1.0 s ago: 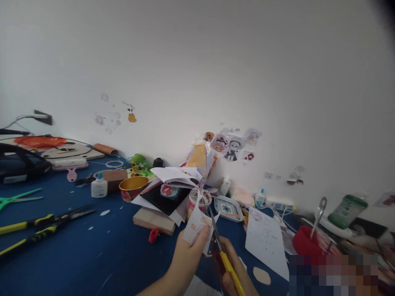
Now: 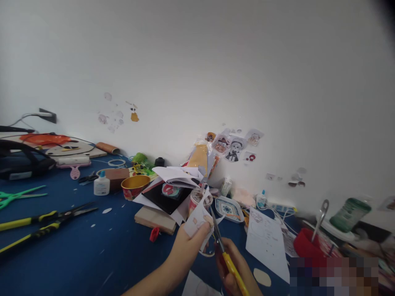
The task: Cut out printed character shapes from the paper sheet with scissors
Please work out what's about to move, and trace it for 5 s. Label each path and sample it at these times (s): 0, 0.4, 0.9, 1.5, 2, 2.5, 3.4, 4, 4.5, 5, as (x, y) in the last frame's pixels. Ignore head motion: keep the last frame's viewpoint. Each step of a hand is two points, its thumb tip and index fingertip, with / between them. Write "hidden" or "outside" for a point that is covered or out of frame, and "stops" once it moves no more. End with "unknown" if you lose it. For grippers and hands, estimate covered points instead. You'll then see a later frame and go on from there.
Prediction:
small white printed paper piece: (199, 221) (199, 220) (200, 219) (200, 218) (201, 219) (201, 220) (201, 225) (201, 226) (204, 222) (204, 213)
left hand: (211, 222)/(210, 229) (212, 223)/(210, 229) (213, 222)/(211, 225) (214, 224)/(211, 227) (213, 225)/(212, 228) (212, 228)/(210, 229) (213, 234)/(212, 235) (210, 236)/(210, 236) (222, 258)/(216, 250) (209, 219)/(204, 236)

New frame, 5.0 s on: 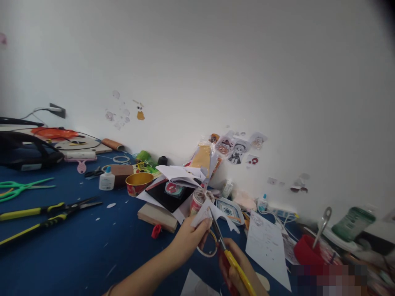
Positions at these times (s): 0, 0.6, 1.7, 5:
left hand: (212, 218)/(206, 235) (211, 222)/(205, 236) (210, 222)/(205, 234) (220, 224)/(217, 234)

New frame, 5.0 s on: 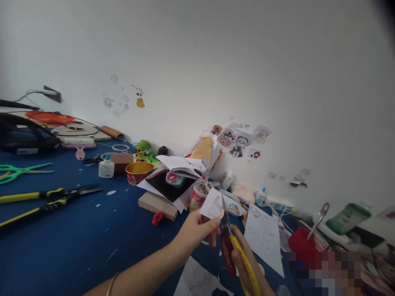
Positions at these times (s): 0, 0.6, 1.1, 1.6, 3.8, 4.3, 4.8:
yellow and red handled scissors: (231, 236) (229, 238) (227, 239) (227, 239) (222, 241) stops
small white printed paper piece: (212, 205) (211, 209) (212, 202) (214, 203) (219, 207) stops
left hand: (222, 215)/(218, 224) (221, 217)/(220, 230) (211, 208)/(211, 218) (210, 208)/(208, 221) (209, 208)/(206, 221) stops
right hand: (229, 246)/(219, 230) (223, 245)/(216, 229) (224, 248)/(220, 234) (224, 247)/(220, 232) (227, 251)/(213, 231) (227, 256)/(212, 234) (226, 255)/(213, 229)

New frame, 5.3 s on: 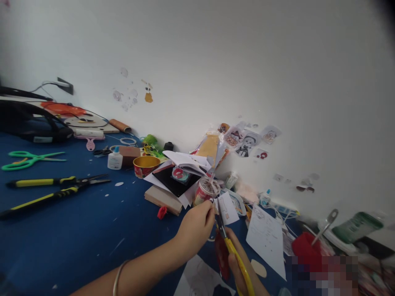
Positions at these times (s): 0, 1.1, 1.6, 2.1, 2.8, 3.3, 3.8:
small white printed paper piece: (227, 209) (228, 212) (229, 213) (229, 214) (229, 218) stops

